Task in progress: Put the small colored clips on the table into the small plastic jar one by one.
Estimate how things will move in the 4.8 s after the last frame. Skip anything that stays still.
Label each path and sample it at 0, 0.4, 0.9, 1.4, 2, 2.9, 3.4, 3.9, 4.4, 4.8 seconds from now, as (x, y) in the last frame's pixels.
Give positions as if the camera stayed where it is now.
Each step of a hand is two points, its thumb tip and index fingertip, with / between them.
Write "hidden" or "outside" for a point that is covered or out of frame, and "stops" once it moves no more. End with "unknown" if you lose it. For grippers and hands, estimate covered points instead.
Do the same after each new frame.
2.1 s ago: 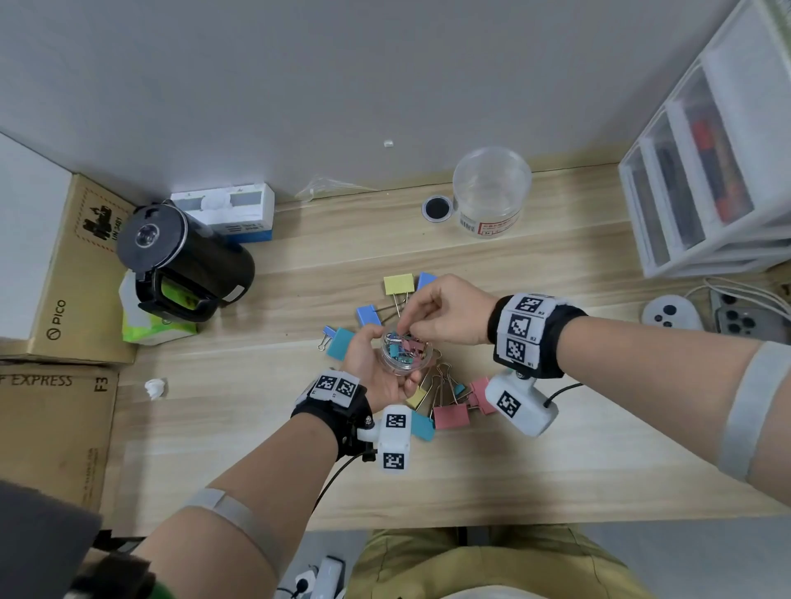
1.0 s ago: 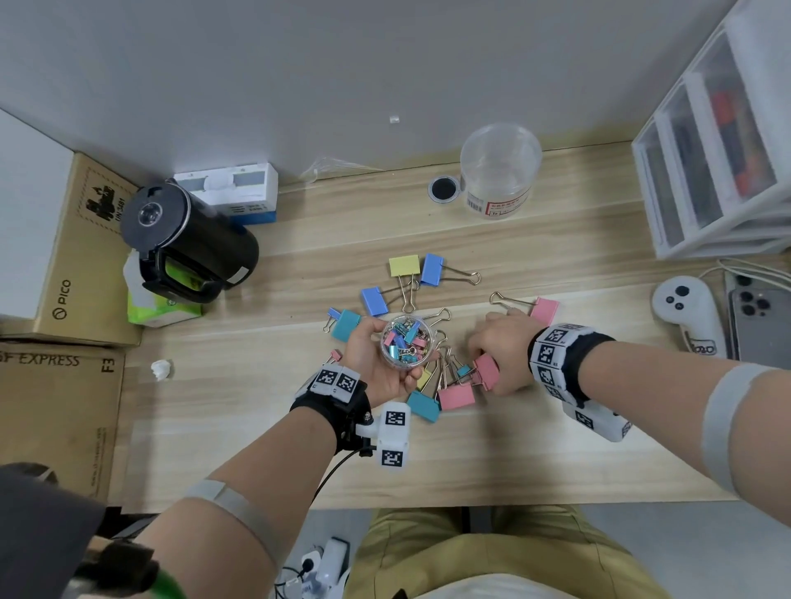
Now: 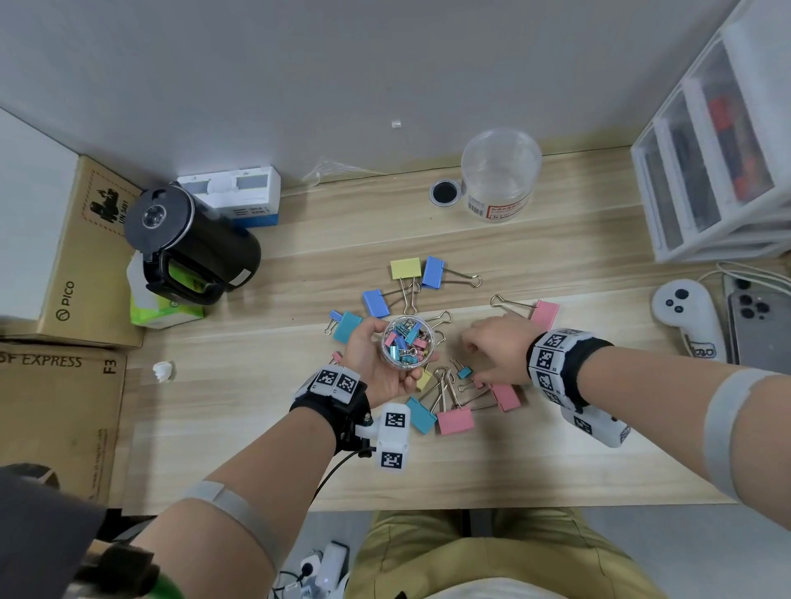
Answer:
small clear plastic jar: (407, 343) (401, 345) (398, 345) (399, 343) (397, 338) (411, 347) (406, 344) (410, 355) (354, 377) (298, 407)
small teal binder clip: (465, 372) (465, 372) (463, 364) (471, 357) (408, 324) hidden hidden hidden hidden hidden
left hand: (394, 331)/(430, 346) (389, 332)/(421, 346) (386, 331)/(422, 342) (387, 330)/(423, 344) (393, 321)/(418, 336) (402, 332)/(434, 348) (397, 327)/(432, 343) (399, 337)/(430, 361) (340, 339)/(380, 371) (284, 374)/(324, 396)
right hand: (474, 377)/(470, 356) (471, 368)/(459, 348) (476, 367)/(449, 367) (477, 359)/(464, 357) (412, 334)/(398, 324) (435, 328)/(442, 336) (413, 342)/(431, 324) (417, 374)/(417, 338) (338, 345)/(354, 349) (299, 361)/(309, 374)

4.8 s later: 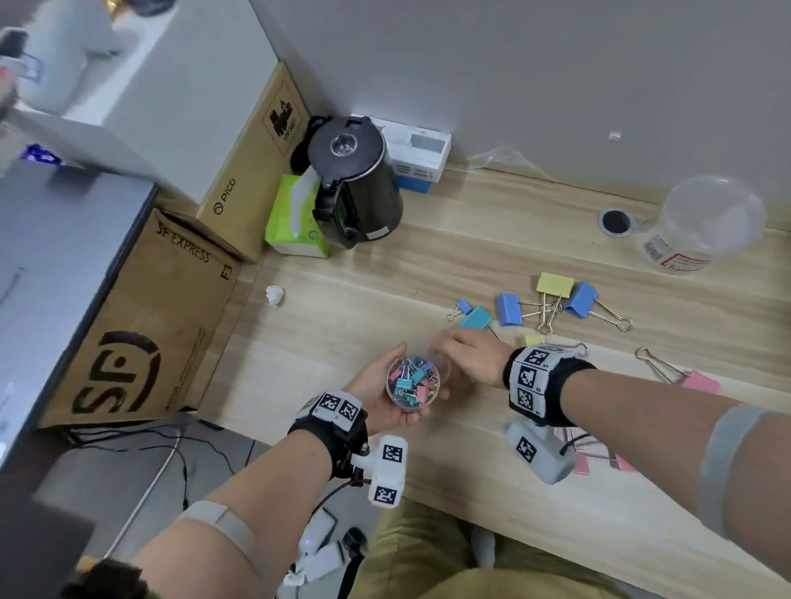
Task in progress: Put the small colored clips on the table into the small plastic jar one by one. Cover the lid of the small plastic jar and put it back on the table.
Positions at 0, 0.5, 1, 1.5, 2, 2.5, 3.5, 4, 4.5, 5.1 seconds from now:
small clear plastic jar: (413, 383) (382, 384) (394, 369) (398, 370) (450, 335) (511, 343) (555, 363) (556, 349) (560, 301) (587, 236)
small pink binder clip: (453, 352) (441, 353) (447, 313) hidden hidden hidden hidden hidden hidden hidden
small blue binder clip: (463, 306) (463, 306) (463, 308) (462, 310) (471, 320) (541, 340) (563, 363) hidden hidden hidden
left hand: (408, 345)/(442, 382) (375, 351)/(407, 384) (386, 337)/(417, 370) (392, 338)/(423, 370) (447, 306)/(474, 336) (520, 311)/(544, 350) (572, 329)/(593, 374) (552, 317)/(582, 360) (541, 281)/(576, 311) (579, 223)/(579, 233)
right hand: (433, 339)/(433, 355) (455, 350)/(439, 346) (458, 298)/(448, 299) (466, 312)/(467, 305) (473, 333)/(468, 313) (569, 320)/(529, 301) (600, 330)/(601, 339) (577, 378)/(562, 314) (569, 303)/(594, 274) (599, 247)/(603, 222)

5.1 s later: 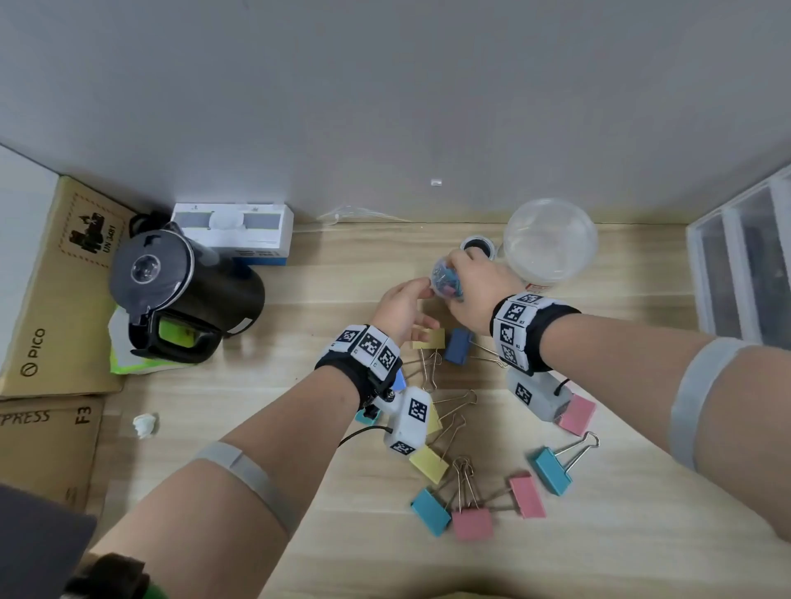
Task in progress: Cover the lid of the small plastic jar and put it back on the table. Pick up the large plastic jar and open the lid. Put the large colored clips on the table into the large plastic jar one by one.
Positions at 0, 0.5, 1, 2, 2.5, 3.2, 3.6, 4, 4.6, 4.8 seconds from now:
large clear plastic jar: (548, 245) (548, 245) (535, 256) (468, 379) (469, 380) (432, 359) (443, 357) (439, 377) (438, 388) (437, 391)
large round clear lid: (551, 238) (551, 238) (547, 248) (499, 372) (519, 378) (591, 339) (613, 350) stops
large pink binder clip: (576, 414) (576, 414) (576, 414) (576, 414) (576, 414) (576, 414) (576, 414) (555, 417) (511, 423) (485, 441)
left hand: (425, 279)/(433, 284) (415, 272)/(425, 280) (411, 312)/(423, 328) (445, 354)/(470, 377) (430, 350)/(477, 390) (402, 342)/(454, 373) (413, 339)/(460, 368) (406, 361)/(442, 379) (406, 366)/(442, 391) (418, 373)/(452, 396)
right hand: (454, 296)/(454, 267) (441, 285)/(449, 255) (518, 296)/(550, 245) (481, 366)/(496, 337) (496, 425)/(503, 333) (553, 368)/(601, 311) (551, 381)/(552, 353) (565, 408)/(559, 404) (483, 397)/(481, 398) (459, 412)/(487, 423)

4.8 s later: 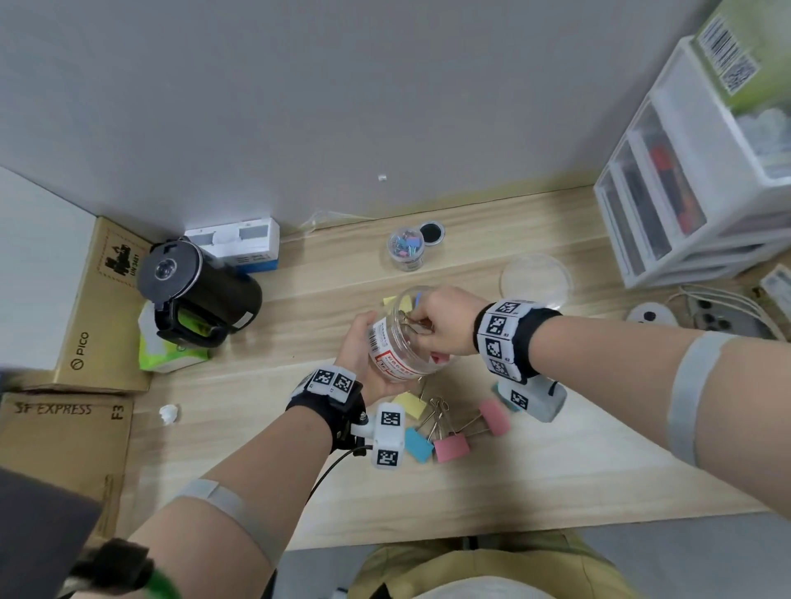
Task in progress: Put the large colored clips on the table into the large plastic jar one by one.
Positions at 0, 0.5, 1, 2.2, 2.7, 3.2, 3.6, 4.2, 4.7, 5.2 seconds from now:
large clear plastic jar: (405, 338) (414, 345) (420, 352) (408, 334) (408, 332) (410, 335) (413, 336) (398, 348) (395, 355) (398, 347)
large pink binder clip: (439, 356) (428, 358) (428, 362) (419, 347) hidden hidden hidden (409, 353) stops
large pink binder clip: (494, 416) (494, 416) (494, 416) (494, 416) (494, 416) (494, 416) (494, 416) (494, 416) (475, 359) (453, 294)
large teal binder clip: (504, 395) (504, 395) (513, 392) (432, 327) (417, 347) (422, 350) (417, 358) (394, 370) (391, 378) (392, 369)
left hand: (380, 314)/(415, 335) (390, 319)/(422, 341) (386, 327)/(419, 349) (372, 318)/(407, 333) (379, 313)/(416, 329) (384, 314)/(422, 332) (386, 315)/(421, 333) (361, 331)/(395, 344) (358, 338)/(392, 354) (363, 333)/(396, 345)
right hand: (416, 337)/(437, 339) (428, 327)/(426, 326) (523, 393)/(519, 364) (424, 305)/(459, 325) (432, 330)/(437, 348) (436, 348)/(433, 335) (432, 348)/(413, 350) (458, 347)/(457, 337) (503, 410)/(472, 376) (451, 317)/(438, 289)

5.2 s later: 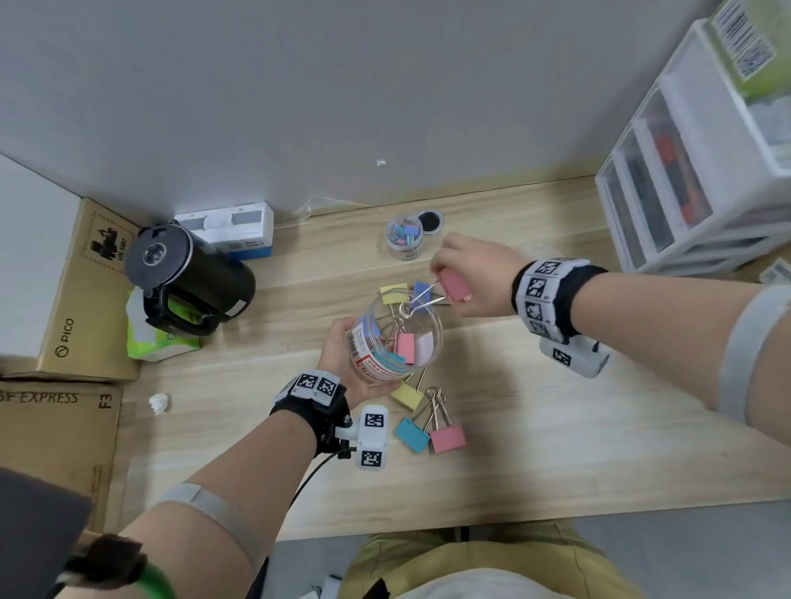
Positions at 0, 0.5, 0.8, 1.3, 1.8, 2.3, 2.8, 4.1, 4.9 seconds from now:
large clear plastic jar: (395, 337) (397, 342) (391, 348) (338, 368) (325, 376) (337, 357) (351, 360) (337, 381) (348, 373)
large pink binder clip: (405, 347) (421, 353) (406, 358) (356, 376) (343, 384) (354, 365) hidden (358, 388) (367, 383)
large pink binder clip: (454, 284) (410, 331) (392, 331) (335, 353) (319, 361) (331, 341) hidden (336, 368) (348, 359)
large teal binder clip: (389, 359) (402, 362) (389, 371) (340, 391) (326, 399) (338, 379) (363, 385) (340, 405) (349, 398)
large yellow binder clip: (408, 395) (408, 395) (408, 395) (408, 395) (403, 397) (360, 314) (332, 370) (311, 389) (321, 382)
large teal binder clip: (412, 435) (412, 435) (412, 435) (412, 435) (412, 435) (412, 435) (412, 435) (412, 435) (425, 400)
large pink binder clip: (447, 438) (447, 438) (447, 438) (447, 438) (447, 438) (447, 438) (447, 438) (447, 438) (459, 418)
left hand: (360, 322)/(394, 335) (371, 320)/(408, 342) (355, 330)/(391, 348) (304, 359)/(343, 367) (289, 368)/(330, 376) (300, 346)/(340, 357) (329, 344)/(368, 355) (305, 372)/(344, 377) (315, 362)/(354, 369)
right hand: (451, 307)/(437, 278) (420, 330)/(396, 326) (432, 304)/(420, 297) (421, 384)/(394, 374) (412, 406)/(392, 382) (356, 337)/(363, 297) (349, 363)/(343, 353) (446, 394)/(434, 400) (467, 388)/(471, 383)

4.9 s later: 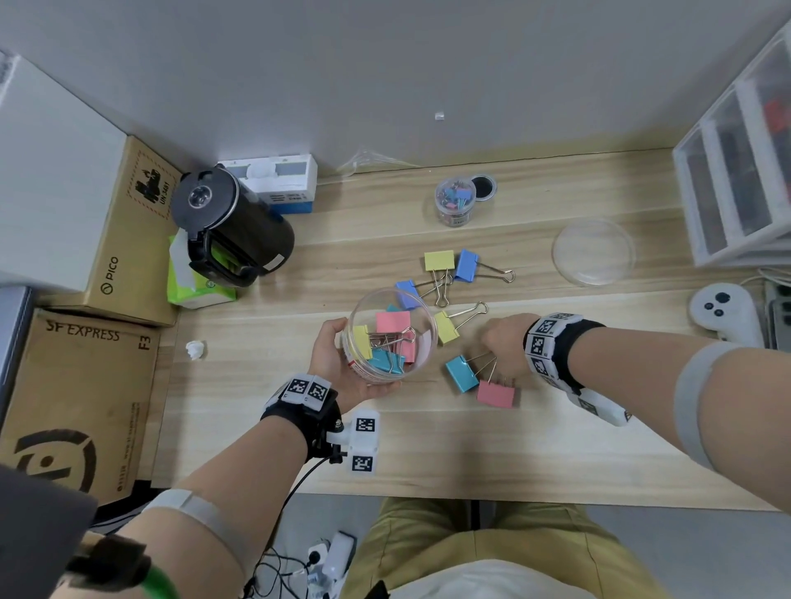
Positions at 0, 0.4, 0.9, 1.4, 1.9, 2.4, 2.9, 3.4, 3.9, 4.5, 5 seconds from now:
large clear plastic jar: (388, 336) (392, 332) (387, 305) (415, 296) (409, 292) (405, 291) (412, 303) (410, 298) (412, 299) (410, 300) (403, 305)
large pink binder clip: (407, 348) (411, 344) (409, 316) hidden hidden hidden hidden hidden hidden hidden hidden
large pink binder clip: (393, 321) (396, 317) (393, 289) hidden hidden hidden hidden hidden hidden hidden hidden
large teal binder clip: (387, 362) (391, 357) (388, 328) (420, 318) (413, 315) (405, 312) (404, 330) (403, 328) (402, 325) (400, 330) (398, 334)
large yellow binder clip: (361, 342) (365, 337) (361, 309) (389, 296) (388, 302) (380, 298) (384, 301) (382, 297) (384, 301) (383, 300) (377, 306)
large teal binder clip: (461, 373) (462, 373) (483, 294) (413, 268) (396, 273) (390, 270) (396, 272) (402, 274) (408, 276) (401, 280) (400, 280)
large pink binder clip: (496, 394) (494, 401) (499, 321) (421, 295) (423, 297) (428, 299) (424, 317) (413, 311) (417, 312) (416, 318) (407, 318)
left hand: (356, 322)/(393, 333) (361, 319)/(398, 330) (354, 293)/(391, 305) (385, 281)/(424, 295) (381, 276)/(422, 290) (377, 276)/(419, 291) (387, 283)/(422, 300) (386, 279)/(426, 296) (386, 283)/(426, 296) (386, 284)/(426, 298) (377, 290)/(417, 303)
right hand: (507, 364)/(510, 360) (493, 352)/(499, 354) (524, 284)/(528, 293) (449, 270)/(450, 283) (422, 276)/(422, 265) (415, 268)/(422, 248) (400, 274)/(412, 263) (400, 279)/(403, 274) (420, 278)/(411, 262) (437, 285)/(422, 289) (422, 264)/(403, 268)

